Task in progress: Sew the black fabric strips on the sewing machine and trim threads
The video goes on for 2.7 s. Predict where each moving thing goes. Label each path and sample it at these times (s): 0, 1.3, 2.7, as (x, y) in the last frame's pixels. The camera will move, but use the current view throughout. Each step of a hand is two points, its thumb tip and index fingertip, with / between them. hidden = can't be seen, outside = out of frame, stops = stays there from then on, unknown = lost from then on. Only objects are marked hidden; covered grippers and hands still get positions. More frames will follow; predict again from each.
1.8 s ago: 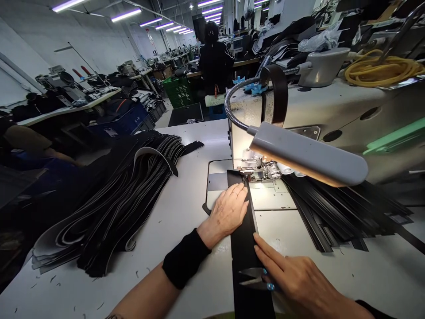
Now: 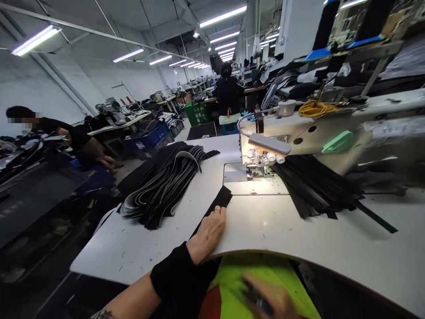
blue-handled thread snips: hidden (240, 262) (238, 244)
wide black fabric strip: (205, 226) (162, 286) (171, 291)
left hand: (215, 218)/(224, 215) (192, 285)/(203, 269) (196, 279)/(208, 265)

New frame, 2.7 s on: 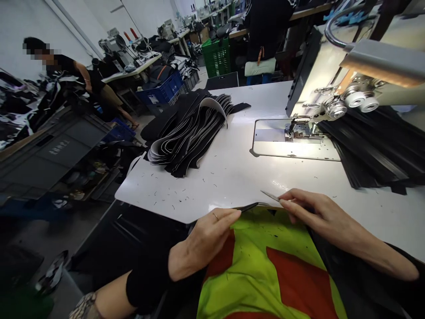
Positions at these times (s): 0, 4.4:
blue-handled thread snips: (278, 199) (264, 185)
left hand: (229, 222)/(242, 212) (178, 143)/(170, 132)
right hand: (282, 204)/(281, 211) (257, 188)/(252, 183)

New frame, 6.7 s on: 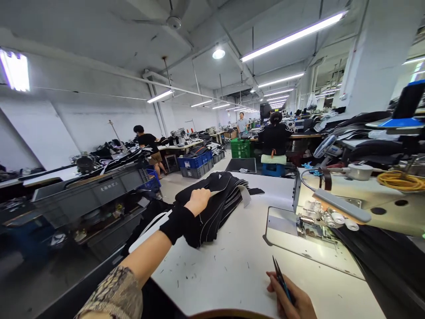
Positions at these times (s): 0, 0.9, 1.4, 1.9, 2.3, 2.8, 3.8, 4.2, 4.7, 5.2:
blue-handled thread snips: (282, 281) (335, 263) (362, 254) (419, 317) outside outside (318, 296) (319, 302) (318, 295) (318, 290)
wide black fabric strip: (211, 185) (282, 281) (281, 275) (282, 268) (282, 276) (276, 271) (292, 274) (298, 278) (296, 275) (296, 275)
narrow glossy black tape strip: hidden hidden hidden hidden outside (307, 302) (310, 268) (312, 272) (312, 268) (313, 267)
left hand: (208, 201)/(212, 199) (289, 246)/(287, 230) (286, 243)/(286, 229) (284, 242)/(285, 229) (285, 243)/(284, 229) (279, 238)/(277, 225) (296, 229)/(297, 227) (306, 242)/(304, 232) (307, 244)/(305, 234) (309, 244)/(306, 232)

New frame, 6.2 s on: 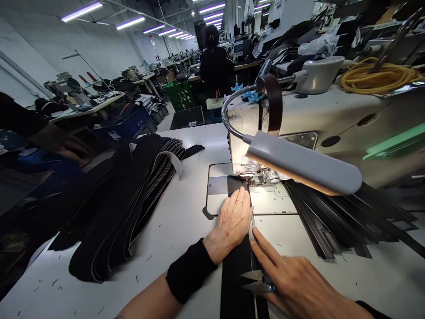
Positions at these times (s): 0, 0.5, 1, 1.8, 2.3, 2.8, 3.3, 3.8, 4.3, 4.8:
blue-handled thread snips: (261, 283) (260, 279) (261, 276) (260, 284) (263, 289) (273, 294) (273, 298) stops
wide black fabric strip: (238, 253) (238, 252) (237, 250) (236, 253) (240, 250) (242, 247) (244, 247) (244, 241) (244, 229) (242, 214)
narrow glossy black tape strip: (255, 245) (255, 245) (255, 244) (254, 247) (255, 243) (259, 245) (259, 253) (260, 246) (257, 233) (254, 215)
left hand: (250, 206)/(248, 191) (250, 205)/(248, 190) (250, 203)/(248, 189) (251, 207)/(248, 191) (228, 247)/(236, 216) (247, 251)/(258, 230) (251, 243)/(259, 236) (254, 246)/(259, 236) stops
right hand: (262, 276)/(251, 239) (262, 271)/(250, 236) (263, 268)/(250, 236) (276, 277)/(251, 243) (276, 270)/(254, 261) (275, 274)/(254, 260) (286, 275)/(259, 256) (275, 273)/(259, 256) (279, 272)/(259, 255) (284, 272)/(259, 256)

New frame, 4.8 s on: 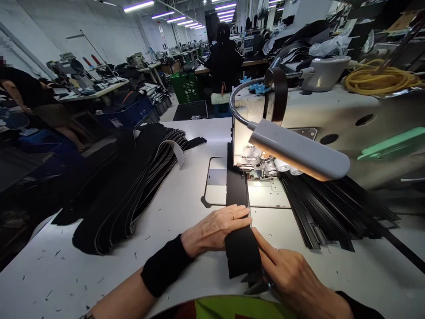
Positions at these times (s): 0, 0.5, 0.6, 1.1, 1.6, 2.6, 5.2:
blue-handled thread snips: (261, 280) (261, 279) (261, 278) (262, 268) (263, 270) (263, 272) outside
wide black fabric strip: (238, 204) (237, 192) (237, 189) (237, 185) (238, 180) (234, 166) (181, 208)
narrow glossy black tape strip: (249, 206) (248, 194) (248, 190) (248, 190) (249, 185) hidden hidden
left hand: (246, 235)/(253, 225) (247, 234)/(254, 222) (246, 234)/(254, 220) (241, 235)/(253, 226) (250, 232)/(254, 220) (251, 201)/(248, 189) (179, 197)/(185, 195)
right hand: (272, 257)/(250, 243) (258, 257)/(251, 243) (258, 253)/(250, 240) (261, 249)/(250, 236) (263, 250)/(251, 236) (280, 258)/(251, 238) outside

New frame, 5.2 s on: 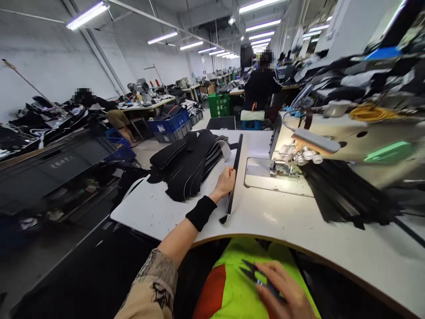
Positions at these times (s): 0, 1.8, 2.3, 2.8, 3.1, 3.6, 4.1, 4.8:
blue-handled thread snips: (264, 283) (261, 204) (265, 208) (268, 212) (268, 214) (268, 214) (267, 215) (284, 244)
wide black fabric strip: (233, 180) (204, 225) (72, 276) hidden hidden hidden hidden hidden
wide black fabric strip: hidden hidden hidden (190, 164) (195, 163) (197, 162) (186, 153) (264, 212)
left hand: (233, 172)/(236, 173) (182, 257)/(200, 246) (89, 288)/(86, 268) (144, 205)/(137, 195) (188, 194)/(179, 182) (187, 188)/(179, 174) (173, 160)/(178, 164) (269, 247)/(266, 245)
right hand: (263, 287)/(254, 268) (261, 207)/(263, 202) unknown

